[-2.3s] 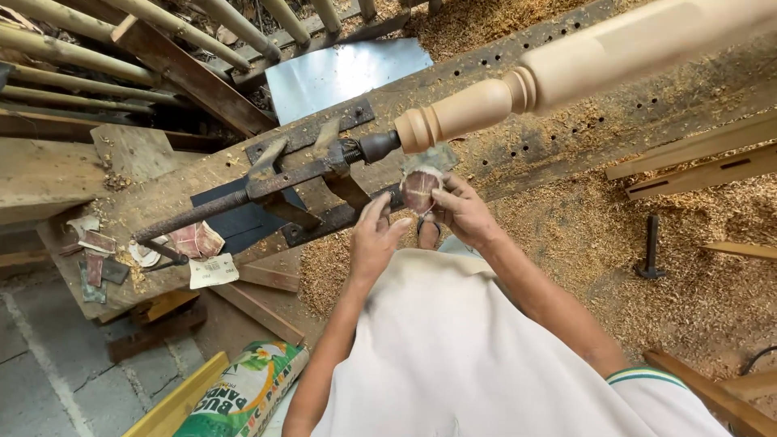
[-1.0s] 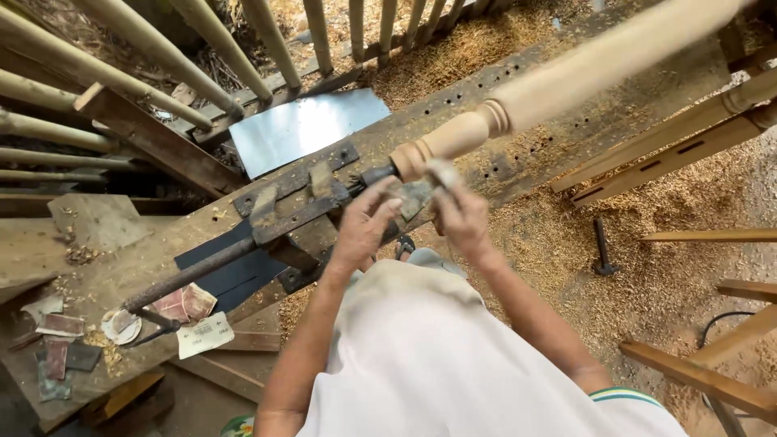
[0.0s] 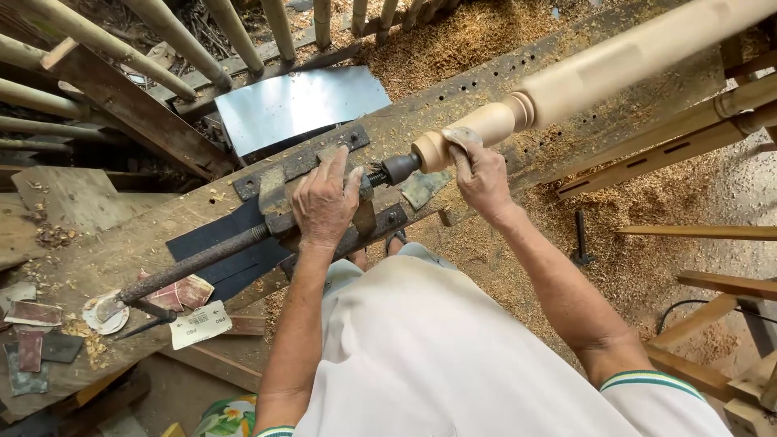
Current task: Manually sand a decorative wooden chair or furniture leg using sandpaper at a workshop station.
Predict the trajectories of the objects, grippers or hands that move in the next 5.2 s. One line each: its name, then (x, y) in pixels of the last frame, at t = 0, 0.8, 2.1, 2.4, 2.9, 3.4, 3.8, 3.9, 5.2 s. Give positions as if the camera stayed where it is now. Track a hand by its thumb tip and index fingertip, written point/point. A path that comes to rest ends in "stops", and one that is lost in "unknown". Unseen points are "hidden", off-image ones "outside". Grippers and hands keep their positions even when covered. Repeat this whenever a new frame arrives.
round reddish sandpaper piece: (460, 137) (459, 134) (458, 132) (459, 133) (461, 129) (452, 128) (417, 132) (415, 138) (409, 122)
left hand: (361, 172)/(343, 147) (362, 168)/(345, 150) (357, 165)/(342, 151) (359, 165)/(344, 152) (360, 161)/(345, 149) (356, 159)/(342, 150) (383, 122)/(393, 136) (398, 122)/(410, 142) (401, 117)/(396, 132)
right hand: (456, 146)/(448, 134) (460, 140)/(450, 135) (456, 138)/(448, 133) (457, 137)/(452, 135) (461, 133)/(450, 126) (451, 128)/(446, 129) (419, 151)/(403, 145) (410, 158)/(401, 151) (424, 157)/(398, 152)

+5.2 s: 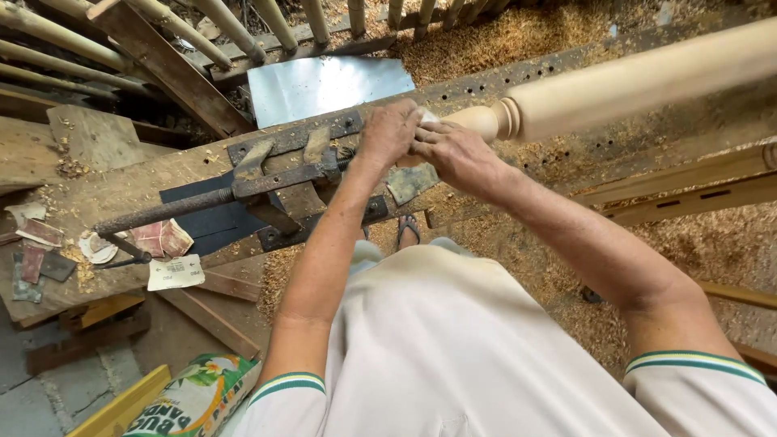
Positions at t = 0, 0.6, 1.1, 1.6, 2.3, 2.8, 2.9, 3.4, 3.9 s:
round reddish sandpaper piece: (426, 118) (428, 111) (425, 128) (427, 127) (442, 111) (473, 120) (473, 123) (482, 117) (484, 115)
left hand: (419, 113)/(413, 128) (420, 108)/(420, 119) (423, 121)/(419, 133) (425, 123)/(419, 134) (436, 106)/(433, 118) (466, 115)/(459, 127) (467, 116)/(459, 128) (475, 110)/(465, 122) (478, 106)/(469, 116)
right hand: (434, 155)/(408, 145) (431, 147)/(405, 132) (440, 153)/(424, 159) (433, 164)/(417, 165) (439, 145)/(426, 135) (479, 150)/(454, 140) (474, 155)/(455, 143) (476, 157)/(464, 140) (482, 155)/(468, 131)

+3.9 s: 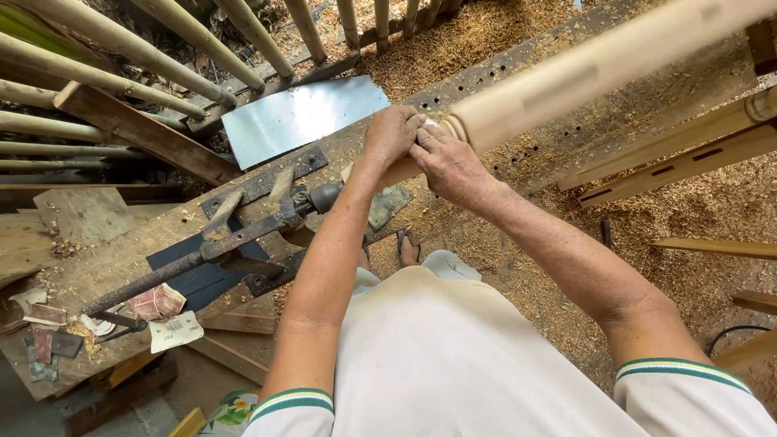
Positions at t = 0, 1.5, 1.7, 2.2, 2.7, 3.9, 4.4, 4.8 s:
round reddish sandpaper piece: (430, 124) (429, 128) (426, 134) (437, 138) (440, 138) (435, 132) (436, 144) (436, 145)
left hand: (424, 116)/(419, 127) (418, 122)/(413, 133) (416, 125)/(413, 138) (431, 135)/(434, 145) (433, 141)/(434, 153) (431, 133)/(431, 148) (434, 137)/(430, 152) (431, 137)/(426, 154)
right hand: (433, 163)/(413, 142) (426, 162)/(417, 154) (429, 163)/(416, 156) (452, 171)/(440, 161) (447, 179)/(450, 168) (445, 160)/(451, 155) (443, 171)/(430, 156) (444, 170)/(433, 158)

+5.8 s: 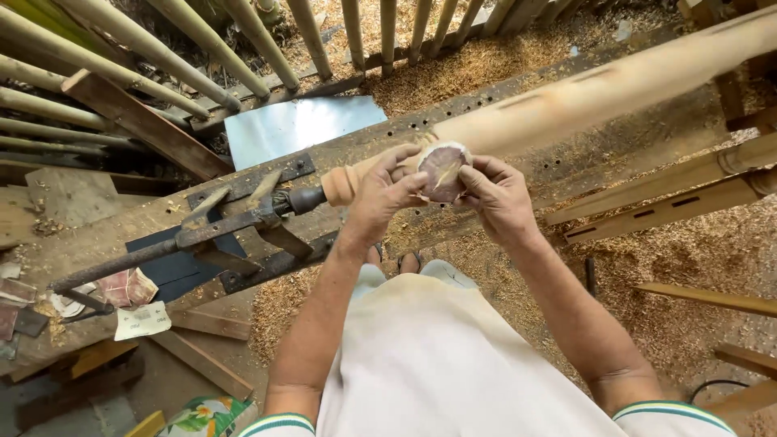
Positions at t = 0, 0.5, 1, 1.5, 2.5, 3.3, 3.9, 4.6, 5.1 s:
round reddish sandpaper piece: (443, 171) (401, 187) (382, 215) (401, 172) (403, 168) (402, 166) (398, 170) (391, 169) (390, 168)
left hand: (419, 171)/(417, 149) (386, 191)/(388, 156) (378, 200)/(384, 194) (390, 169)/(397, 165) (383, 153)/(389, 151) (392, 161)/(397, 155) (384, 165)/(394, 159) (376, 163)/(392, 161) (370, 162)/(388, 158)
right hand: (470, 168)/(462, 160) (402, 213)/(419, 175) (365, 234)/(388, 203) (403, 182)/(403, 176) (409, 180)/(411, 171) (406, 178)/(415, 180) (405, 185)/(405, 172) (395, 190)/(398, 173) (392, 188)/(394, 171)

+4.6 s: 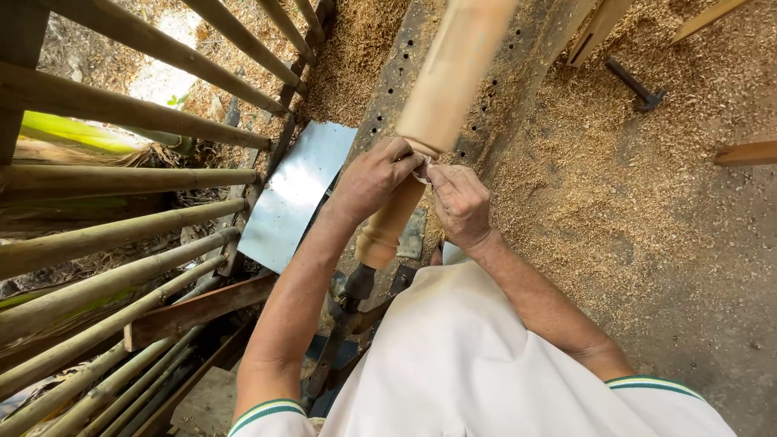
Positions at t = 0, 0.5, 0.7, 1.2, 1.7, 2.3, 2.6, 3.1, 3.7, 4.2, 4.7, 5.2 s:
round reddish sandpaper piece: (421, 169) (420, 169) (422, 166) (420, 166) (422, 166) (426, 166) (422, 154) (424, 157) (422, 156) (425, 155) (429, 154) (423, 150)
left hand: (406, 173)/(417, 162) (400, 177)/(412, 162) (401, 177)/(414, 161) (402, 174)/(414, 154) (401, 176)/(417, 153) (400, 173)/(413, 154) (407, 162)/(406, 153) (409, 160)/(406, 153) (422, 156)/(415, 149) (416, 154)/(412, 146) stops
right hand: (437, 183)/(430, 167) (434, 184)/(427, 169) (441, 181)/(431, 165) (437, 180)/(431, 165) (436, 181)/(429, 164) (441, 176)/(436, 165) (440, 163)/(441, 156) (439, 165)/(442, 158) (439, 164)/(446, 160) (434, 162)/(444, 160) (440, 158)/(448, 156) (440, 157)/(444, 153)

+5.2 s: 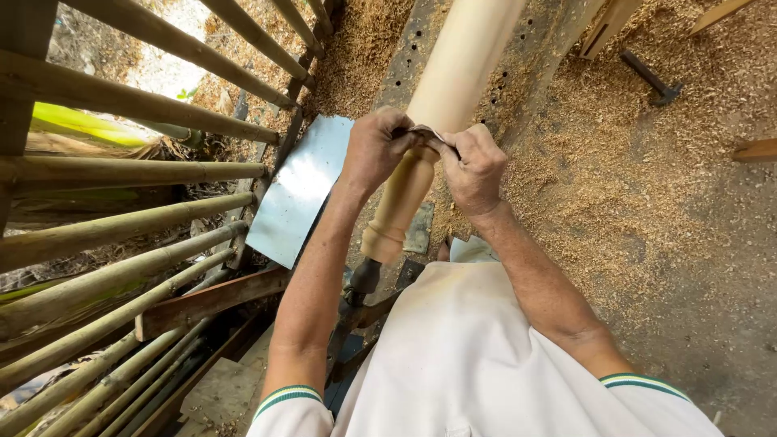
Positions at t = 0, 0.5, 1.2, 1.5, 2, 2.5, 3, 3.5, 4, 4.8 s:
round reddish sandpaper piece: (426, 134) (427, 136) (430, 131) (430, 141) (430, 137) (428, 141) (426, 136) (431, 157) (427, 157) (437, 150)
left hand: (418, 139)/(411, 135) (417, 143)/(412, 140) (420, 136)/(409, 132) (418, 146)/(414, 138) (419, 141)/(412, 135) (417, 144)/(410, 137) (414, 141)/(407, 139) (418, 154)/(422, 148) (411, 161)/(417, 149) (416, 148)/(421, 143)
right hand: (443, 141)/(447, 137) (444, 145)/(450, 144) (450, 139)/(452, 135) (437, 146)/(448, 144) (445, 144)/(452, 143) (432, 151)/(446, 146) (434, 147)/(446, 142) (446, 165)/(439, 152) (445, 166)/(437, 152) (451, 151)/(443, 143)

